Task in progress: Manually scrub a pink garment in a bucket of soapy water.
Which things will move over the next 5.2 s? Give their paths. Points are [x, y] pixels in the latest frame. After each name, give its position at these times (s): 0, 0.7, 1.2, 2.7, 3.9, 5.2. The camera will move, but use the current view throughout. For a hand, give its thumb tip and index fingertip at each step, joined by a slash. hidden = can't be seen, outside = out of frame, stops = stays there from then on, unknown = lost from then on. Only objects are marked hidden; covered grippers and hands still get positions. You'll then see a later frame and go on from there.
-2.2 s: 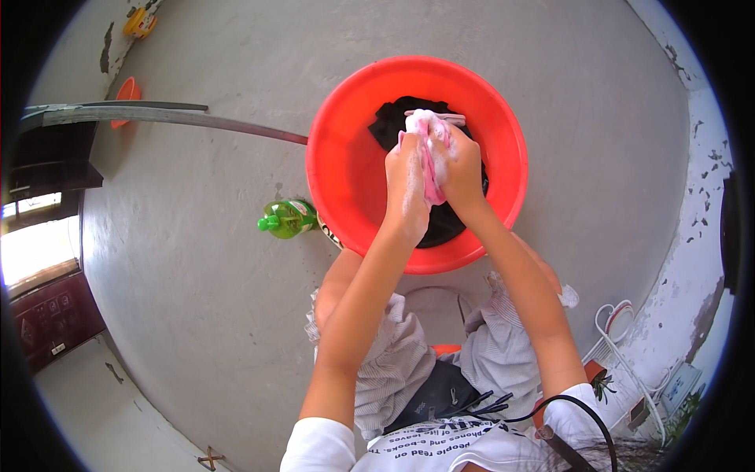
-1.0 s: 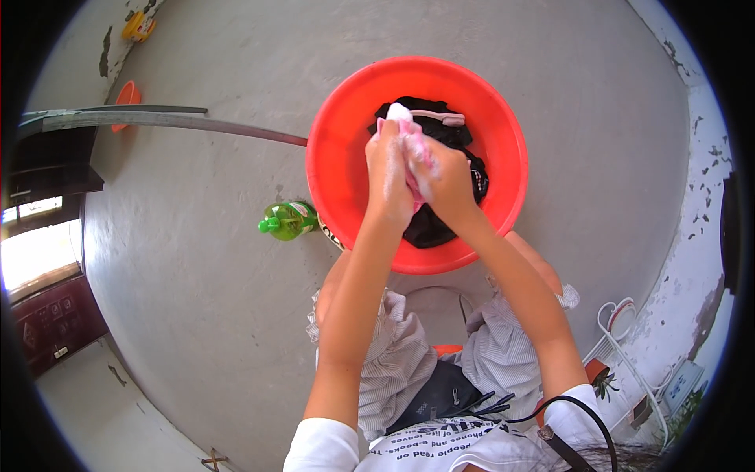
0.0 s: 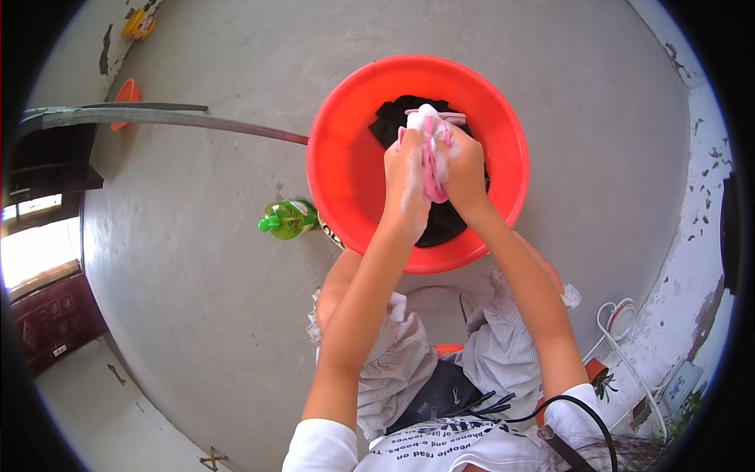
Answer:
pink garment: [429, 151] [430, 148] [434, 148] [438, 152] [421, 149] [406, 144]
left hand: [416, 126]/[431, 127] [416, 121]/[433, 128] [424, 121]/[440, 130] [425, 119]/[441, 133] [410, 114]/[428, 128] [396, 117]/[410, 133]
right hand: [433, 129]/[428, 132] [433, 128]/[428, 132] [434, 128]/[428, 131] [436, 121]/[427, 131] [426, 133]/[419, 140] [400, 161]/[404, 164]

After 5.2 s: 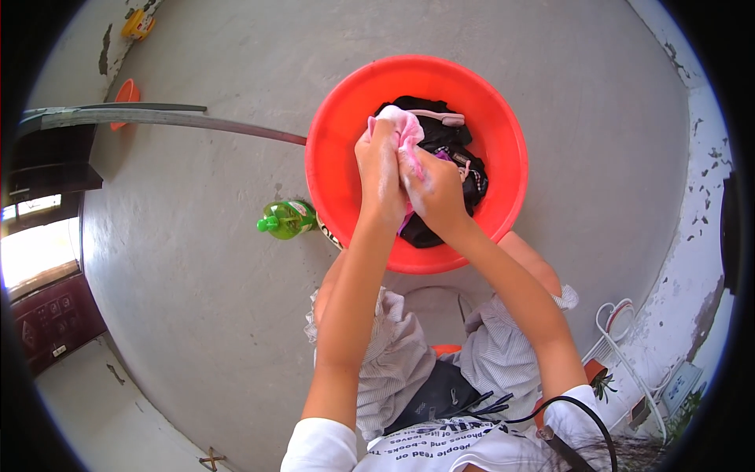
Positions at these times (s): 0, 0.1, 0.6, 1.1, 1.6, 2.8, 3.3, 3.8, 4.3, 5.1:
pink garment: [405, 144] [414, 144] [405, 144] [436, 149] [424, 149] [405, 145] [435, 149] [418, 146] [406, 145] [412, 146]
left hand: [394, 117]/[408, 133] [403, 116]/[420, 129] [388, 114]/[409, 131] [424, 121]/[440, 127] [418, 116]/[437, 131] [398, 119]/[409, 136] [426, 118]/[438, 127] [409, 121]/[425, 131] [391, 119]/[409, 128] [402, 114]/[417, 135]
right hand: [399, 161]/[403, 164] [408, 147]/[410, 154] [400, 164]/[402, 161] [439, 127]/[430, 128] [423, 141]/[419, 137] [396, 176]/[404, 171] [435, 122]/[428, 134] [411, 153]/[411, 152] [399, 169]/[402, 162] [403, 169]/[405, 167]

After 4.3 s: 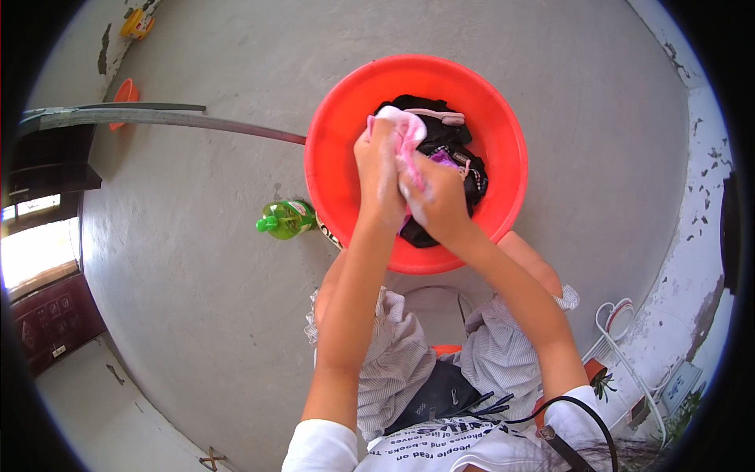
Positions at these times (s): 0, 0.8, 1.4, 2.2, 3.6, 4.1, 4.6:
pink garment: [406, 145] [412, 145] [424, 147] [402, 145] [420, 150] [430, 150] [414, 146]
left hand: [391, 119]/[409, 128] [402, 114]/[417, 135] [418, 117]/[433, 127] [388, 112]/[405, 126] [409, 119]/[427, 126] [420, 118]/[435, 128] [404, 119]/[423, 125]
right hand: [399, 169]/[402, 162] [403, 169]/[405, 167] [419, 142]/[417, 147] [391, 172]/[399, 167] [418, 142]/[418, 141] [428, 124]/[424, 131] [404, 155]/[410, 161]

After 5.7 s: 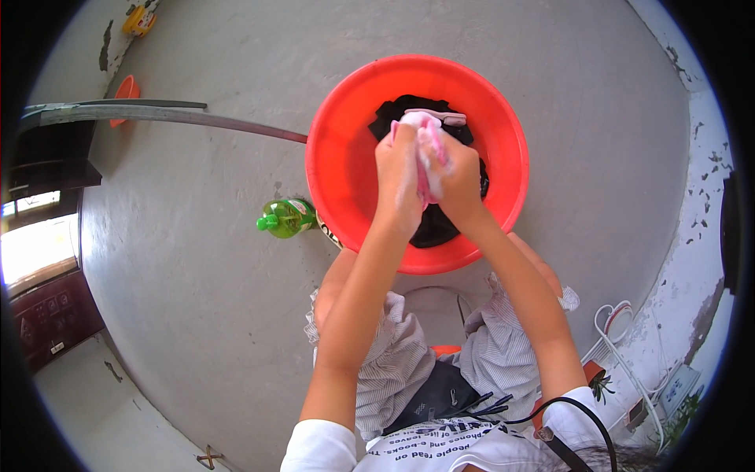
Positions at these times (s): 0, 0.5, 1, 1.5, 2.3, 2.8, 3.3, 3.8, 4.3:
pink garment: [425, 151] [436, 152] [417, 147] [410, 146] [408, 147] [430, 153] [416, 149] [405, 146] [429, 152]
left hand: [416, 121]/[433, 129] [422, 123]/[437, 125] [409, 122]/[425, 129] [402, 118]/[416, 127] [397, 117]/[413, 124] [416, 120]/[433, 129] [411, 118]/[424, 127] [396, 118]/[409, 129] [416, 119]/[432, 128]
right hand: [423, 139]/[422, 143] [436, 126]/[430, 128] [407, 159]/[412, 162] [398, 171]/[407, 168] [398, 168]/[409, 169] [430, 128]/[428, 132] [407, 151]/[412, 154] [398, 169]/[406, 165] [426, 130]/[427, 136]

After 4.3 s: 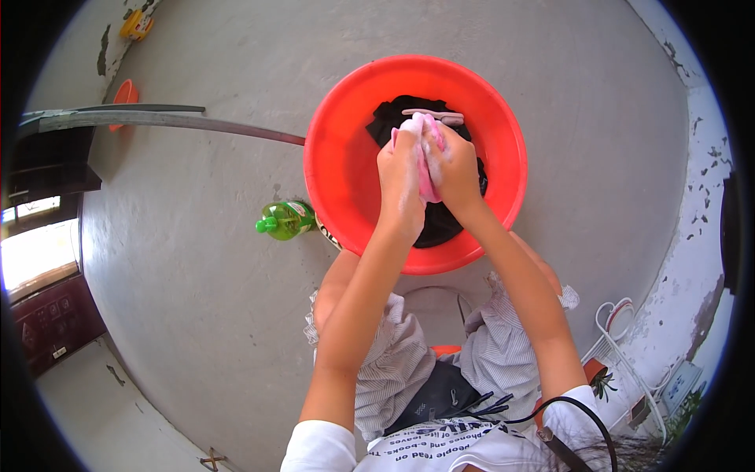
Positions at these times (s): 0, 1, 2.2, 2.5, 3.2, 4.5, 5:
pink garment: [425, 153] [405, 147] [427, 155] [396, 150] [396, 150] [431, 149] [450, 153]
left hand: [411, 120]/[428, 129] [393, 121]/[411, 128] [413, 120]/[430, 128] [374, 114]/[399, 126] [377, 116]/[401, 129] [425, 112]/[438, 126] [455, 143]/[455, 152]
right hand: [421, 130]/[423, 137] [394, 170]/[405, 171] [426, 133]/[426, 139] [391, 174]/[403, 177] [395, 173]/[404, 172] [438, 122]/[438, 121] [441, 132]/[458, 140]

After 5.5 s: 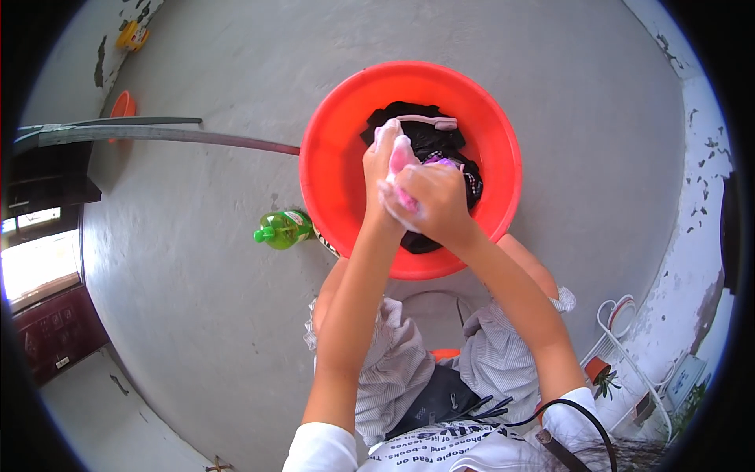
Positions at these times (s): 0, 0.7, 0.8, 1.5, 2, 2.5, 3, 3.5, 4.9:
pink garment: [401, 164] [404, 160] [419, 164] [426, 164] [408, 160] [400, 162] [426, 163] [416, 167] [409, 162]
left hand: [392, 121]/[395, 139] [386, 132]/[400, 136] [407, 129]/[425, 130] [409, 139]/[425, 135] [396, 129]/[408, 140] [386, 126]/[397, 137] [412, 138]/[428, 140] [406, 132]/[423, 139] [399, 129]/[409, 146]
right hand: [385, 190]/[405, 190] [393, 177]/[407, 180] [411, 152]/[420, 155] [423, 132]/[427, 148] [389, 183]/[407, 185] [387, 193]/[397, 188] [425, 128]/[425, 140] [403, 159]/[411, 157] [397, 175]/[403, 172]

